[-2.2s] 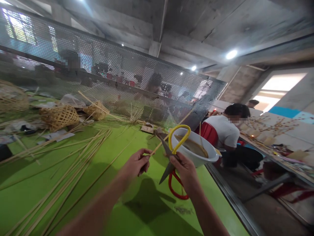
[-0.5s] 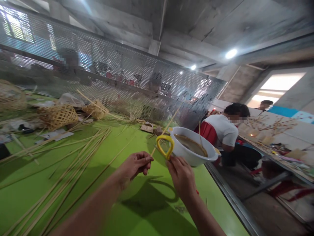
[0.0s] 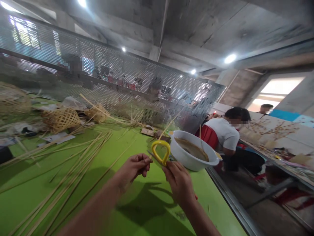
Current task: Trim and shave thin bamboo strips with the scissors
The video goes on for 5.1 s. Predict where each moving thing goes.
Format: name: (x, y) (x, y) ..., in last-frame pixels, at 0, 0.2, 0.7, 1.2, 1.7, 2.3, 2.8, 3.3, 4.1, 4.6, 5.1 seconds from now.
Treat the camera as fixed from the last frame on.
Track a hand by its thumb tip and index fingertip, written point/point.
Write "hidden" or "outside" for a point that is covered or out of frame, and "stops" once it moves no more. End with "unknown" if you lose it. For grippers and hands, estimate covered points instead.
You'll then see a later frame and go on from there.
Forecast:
scissors with red and yellow handles: (164, 162) (174, 165) (174, 165) (176, 166) (171, 157) (170, 159) (166, 162) (172, 168) (158, 184) (167, 183) (164, 173)
thin bamboo strip: (162, 134) (167, 140) (180, 150) (171, 142) (167, 138) (165, 138) (165, 136) (150, 118) (162, 94) (161, 115) (160, 133)
left hand: (153, 161)/(150, 164) (154, 164)/(152, 166) (158, 167)/(157, 177) (154, 162)/(152, 168) (152, 160)/(150, 166) (151, 158)/(149, 165) (152, 159)/(150, 164) (150, 159)/(149, 161) (149, 161)/(150, 152) unknown
right hand: (165, 169)/(163, 168) (171, 162)/(168, 163) (172, 162)/(167, 157) (176, 162)/(173, 161) (169, 166)/(167, 163) (168, 166)/(167, 166) (166, 167)/(166, 169) (170, 162)/(167, 161) (155, 173)/(152, 179) (164, 166)/(153, 175) (171, 168)/(154, 170)

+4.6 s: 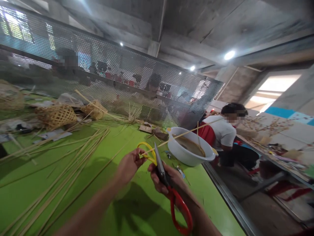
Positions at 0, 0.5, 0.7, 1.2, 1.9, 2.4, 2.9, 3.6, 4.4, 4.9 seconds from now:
scissors with red and yellow handles: (163, 177) (161, 167) (158, 164) (157, 165) (163, 162) (170, 157) (167, 148) (162, 155) (164, 168) (160, 170)
thin bamboo strip: (159, 111) (158, 129) (151, 127) (146, 125) (162, 123) (165, 136) (167, 116) (153, 128) (118, 118) (118, 123)
right hand: (161, 161)/(150, 170) (168, 162)/(151, 165) (168, 169)/(155, 168) (157, 171)/(155, 156) (158, 164)/(154, 152) (159, 160)/(162, 150) (156, 152)/(161, 144) (154, 162)/(155, 152) (163, 170)/(157, 164) (159, 176)/(152, 169)

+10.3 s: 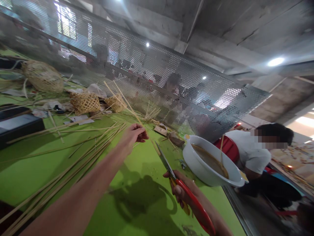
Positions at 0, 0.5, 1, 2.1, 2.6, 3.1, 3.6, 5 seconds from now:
left hand: (146, 128)/(144, 131) (146, 129)/(143, 131) (146, 128)/(143, 131) (146, 129)/(144, 132) (146, 129)/(144, 131) (145, 129)/(144, 131) (145, 130)/(143, 132) (152, 135)/(150, 138)
right hand: (175, 185)/(166, 176) (175, 185)/(166, 177) (174, 185)/(166, 176) (173, 185)/(165, 177) (171, 183)/(165, 179) (170, 184)/(165, 180) (167, 185)/(165, 179) (172, 181)/(167, 175)

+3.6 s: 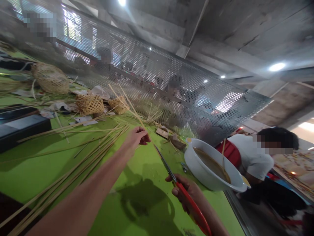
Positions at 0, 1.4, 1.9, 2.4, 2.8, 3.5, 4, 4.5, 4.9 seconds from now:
thin bamboo strip: (140, 121) (145, 123) (143, 120) (144, 121) (147, 124) (149, 131) (150, 128) stops
left hand: (148, 132)/(147, 134) (155, 138)/(153, 140) (152, 135)/(149, 137) (152, 135)/(149, 137) (155, 138)/(152, 139) (155, 139)/(153, 141) (155, 140)/(154, 141) stops
right hand: (170, 188)/(167, 182) (175, 184)/(170, 177) unknown

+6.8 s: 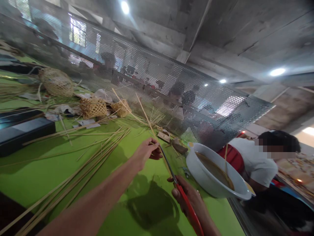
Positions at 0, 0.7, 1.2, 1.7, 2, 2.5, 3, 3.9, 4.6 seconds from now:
scissors with red and yellow handles: (177, 184) (177, 185) (177, 186) (177, 185) (179, 182) (178, 182) (183, 186) (188, 190) (179, 182)
thin bamboo strip: (154, 134) (155, 134) (155, 136) (156, 136) (156, 136) (165, 141) (180, 144) (180, 150) (178, 143)
left hand: (160, 144)/(159, 146) (162, 145)/(160, 147) (160, 145)/(159, 147) (161, 145)/(160, 147) (163, 145)/(159, 148) (169, 152)/(165, 153) (180, 170)/(177, 163) (176, 169)/(173, 165) (173, 164)/(168, 162)
right hand: (170, 189)/(169, 182) (170, 189)/(169, 182) (168, 188)/(168, 182) (171, 188)/(169, 181) (173, 184)/(172, 177) (181, 183)/(179, 176) (178, 166)/(177, 168) (248, 209)/(228, 202) (186, 195)/(182, 180)

